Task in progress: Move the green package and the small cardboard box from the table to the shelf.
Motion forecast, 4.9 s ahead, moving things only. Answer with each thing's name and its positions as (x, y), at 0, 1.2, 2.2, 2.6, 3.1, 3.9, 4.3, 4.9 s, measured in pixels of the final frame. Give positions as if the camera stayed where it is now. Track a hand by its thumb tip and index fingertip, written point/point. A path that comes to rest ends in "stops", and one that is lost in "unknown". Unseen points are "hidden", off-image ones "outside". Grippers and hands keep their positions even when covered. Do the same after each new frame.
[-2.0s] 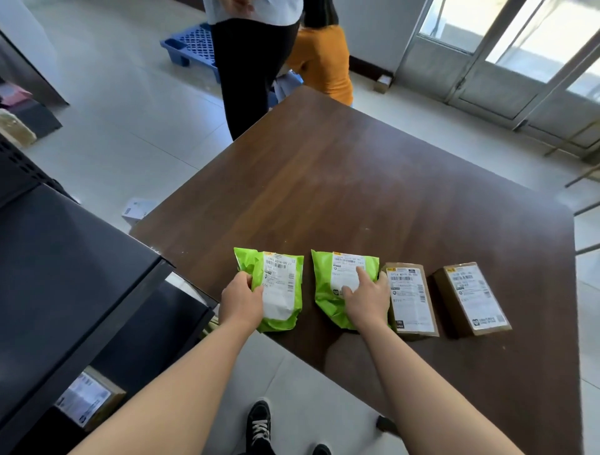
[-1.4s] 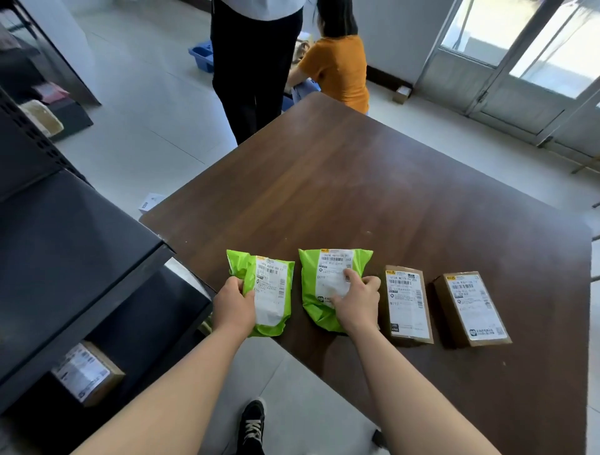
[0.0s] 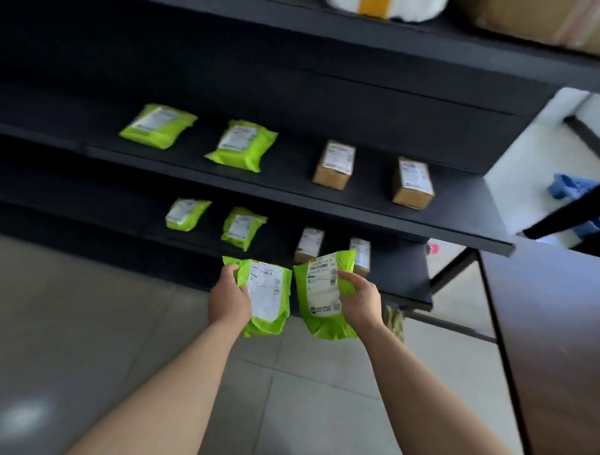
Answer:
green plastic mailer package: (262, 296) (136, 274) (188, 266) (185, 265) (185, 262) (177, 256) stops
green plastic mailer package: (325, 295) (196, 293) (227, 271) (229, 270) (235, 269) (223, 268) (223, 268) hidden
left hand: (240, 284)/(236, 268) (132, 292)/(141, 275) (183, 271)/(187, 256) (182, 266)/(180, 254) (195, 264)/(191, 253) (191, 272)/(191, 266) (191, 255)/(194, 253) (211, 198)/(220, 194)
right hand: (347, 301)/(336, 271) (213, 293)/(211, 278) (235, 273)/(239, 261) (234, 270)/(242, 262) (222, 275)/(231, 262) (221, 280)/(228, 271) (217, 264)/(220, 259) (239, 214)/(247, 209)

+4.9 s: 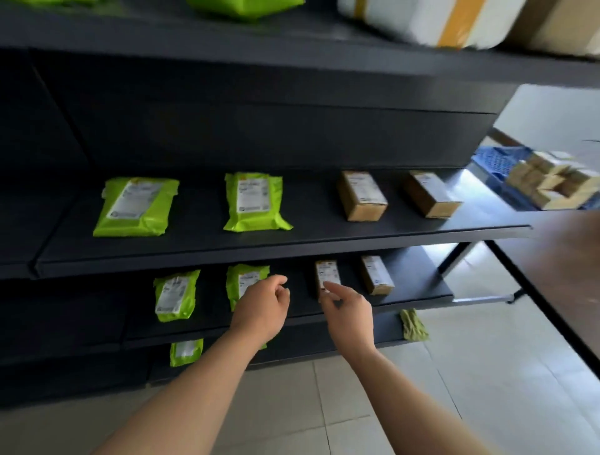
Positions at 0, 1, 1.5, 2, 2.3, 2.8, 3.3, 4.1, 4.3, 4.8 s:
small labeled cardboard box: hidden outside outside outside outside outside outside outside (561, 322) (415, 343)
small labeled cardboard box: hidden outside outside outside outside outside outside outside outside (459, 323)
left hand: (285, 283)/(285, 273) outside outside outside outside outside outside outside/(599, 316) outside/(545, 314) (448, 375)/(398, 339)
right hand: (326, 291)/(325, 280) outside outside outside outside outside outside outside outside (476, 347)/(462, 313)

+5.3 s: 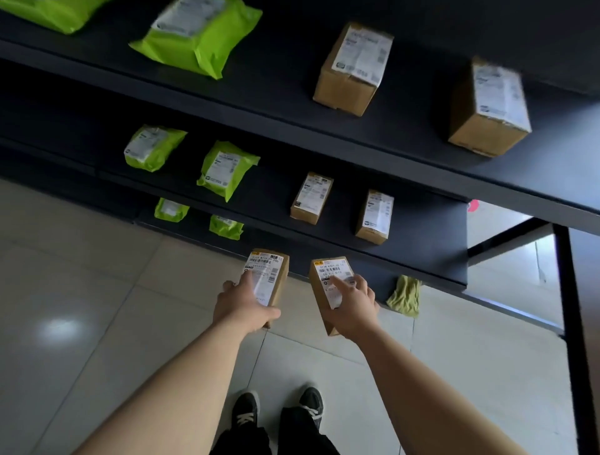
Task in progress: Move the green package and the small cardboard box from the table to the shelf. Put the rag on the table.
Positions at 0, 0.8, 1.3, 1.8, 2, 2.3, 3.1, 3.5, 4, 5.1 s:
small labeled cardboard box: (265, 280) (287, 253) (295, 241) (296, 237) (296, 237) (296, 237) (296, 244) (296, 244) (296, 244) hidden
small labeled cardboard box: (333, 288) (332, 265) (345, 254) (344, 250) (343, 251) (342, 255) stops
yellow-green rag: (405, 296) (405, 296) (405, 296) (405, 296) (405, 296) (405, 296) (405, 296) (405, 296) (408, 308) outside
left hand: (277, 310)/(254, 273) (295, 272)/(282, 250) (301, 260)/(289, 238) (302, 257)/(291, 236) (302, 255)/(290, 233) (306, 250)/(298, 238) (383, 279)/(385, 268) (403, 279)/(406, 269) (398, 292)/(399, 289) outside
right hand: (323, 308)/(331, 274) (322, 273)/(332, 257) (332, 261)/(343, 249) (328, 255)/(344, 244) (328, 256)/(345, 245) (340, 262)/(352, 252) (407, 307)/(414, 304) (408, 308)/(418, 310) (418, 325)/(418, 321) outside

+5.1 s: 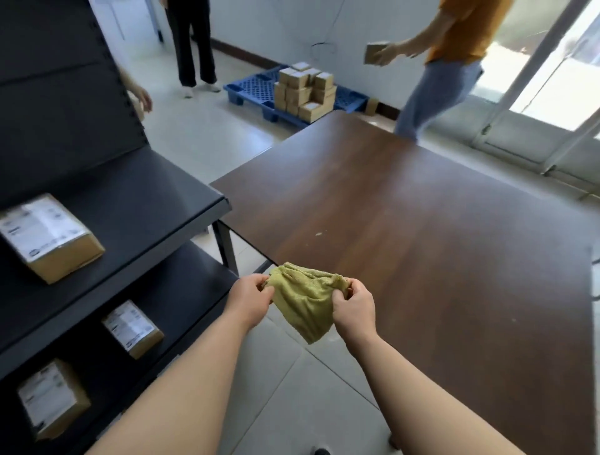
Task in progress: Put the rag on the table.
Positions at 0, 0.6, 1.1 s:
yellow-green rag: (307, 297) (408, 291) (417, 300)
left hand: (271, 287)/(280, 284) (373, 276)/(375, 267) (382, 286)/(386, 280)
right hand: (338, 290)/(332, 288) (441, 294)/(434, 277) (449, 306)/(444, 293)

